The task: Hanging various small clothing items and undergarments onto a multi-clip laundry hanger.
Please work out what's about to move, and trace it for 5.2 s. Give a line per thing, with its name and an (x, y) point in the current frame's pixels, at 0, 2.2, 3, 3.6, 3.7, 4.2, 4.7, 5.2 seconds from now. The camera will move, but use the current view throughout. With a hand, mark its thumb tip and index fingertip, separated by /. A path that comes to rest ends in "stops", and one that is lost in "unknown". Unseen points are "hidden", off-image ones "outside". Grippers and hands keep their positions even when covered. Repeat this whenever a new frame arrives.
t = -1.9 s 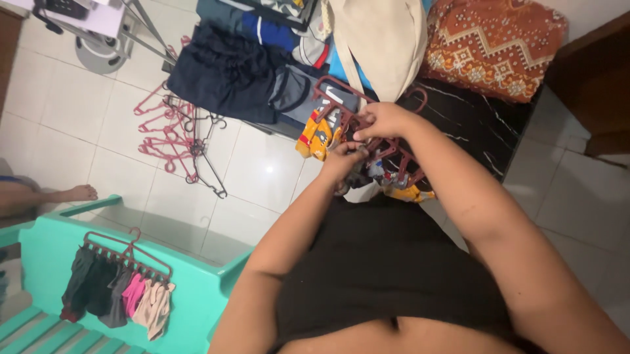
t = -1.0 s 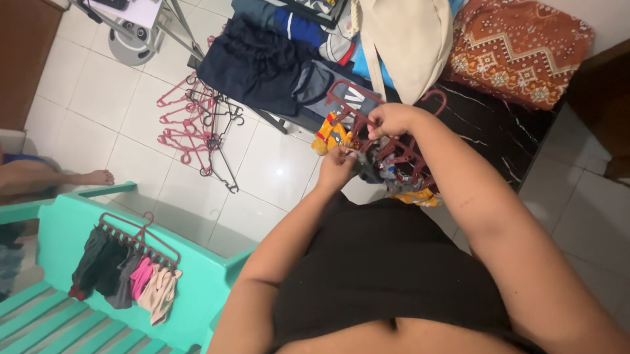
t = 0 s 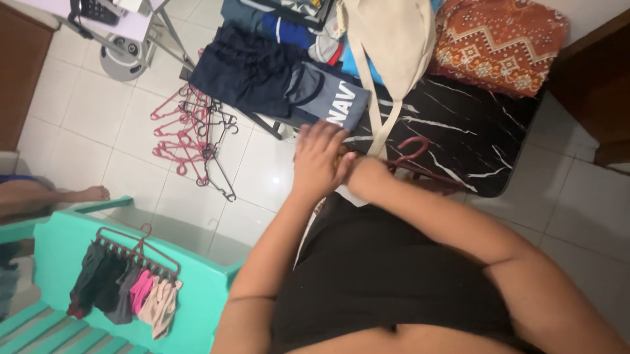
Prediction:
maroon clip hanger with orange and gray garments: (399, 174) (126, 183) (101, 275) (119, 282) (80, 285) outside outside outside
cream tote bag: (389, 41) hidden (125, 328) (216, 281) (200, 280) (122, 321) outside outside
left hand: (349, 146)/(337, 135) (77, 248)/(86, 262) (106, 290)/(105, 296) (66, 347)/(68, 351) outside outside outside outside

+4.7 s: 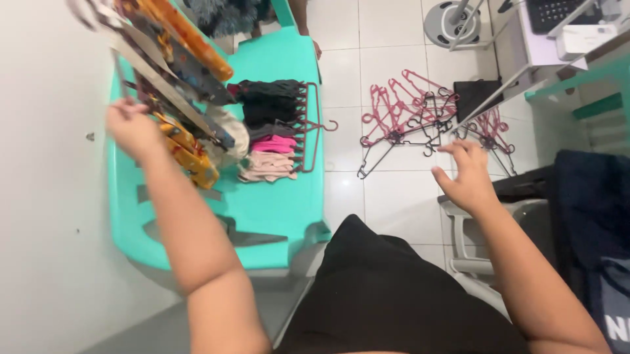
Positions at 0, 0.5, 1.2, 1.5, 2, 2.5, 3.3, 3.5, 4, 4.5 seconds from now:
maroon clip hanger with orange and gray garments: (172, 88) (212, 103) (254, 112) (258, 103) (293, 103) (293, 103) hidden hidden hidden hidden
cream tote bag: (229, 135) (221, 106) hidden hidden hidden hidden hidden hidden hidden hidden
folded gray-blue NAVY shirt: (616, 305) (616, 305) (616, 305) (616, 305) (616, 305) (616, 305) outside outside outside outside
left hand: (133, 109)/(133, 104) (220, 122)/(218, 116) (298, 147)/(299, 135) (323, 145)/(320, 140) (418, 187)/(425, 184) (503, 176)/(507, 174) outside/(624, 260) outside outside outside
right hand: (434, 171)/(440, 149) (436, 185)/(442, 167) (423, 218)/(430, 205) (422, 224)/(429, 212) (456, 226)/(469, 213) (603, 244)/outside outside outside outside outside

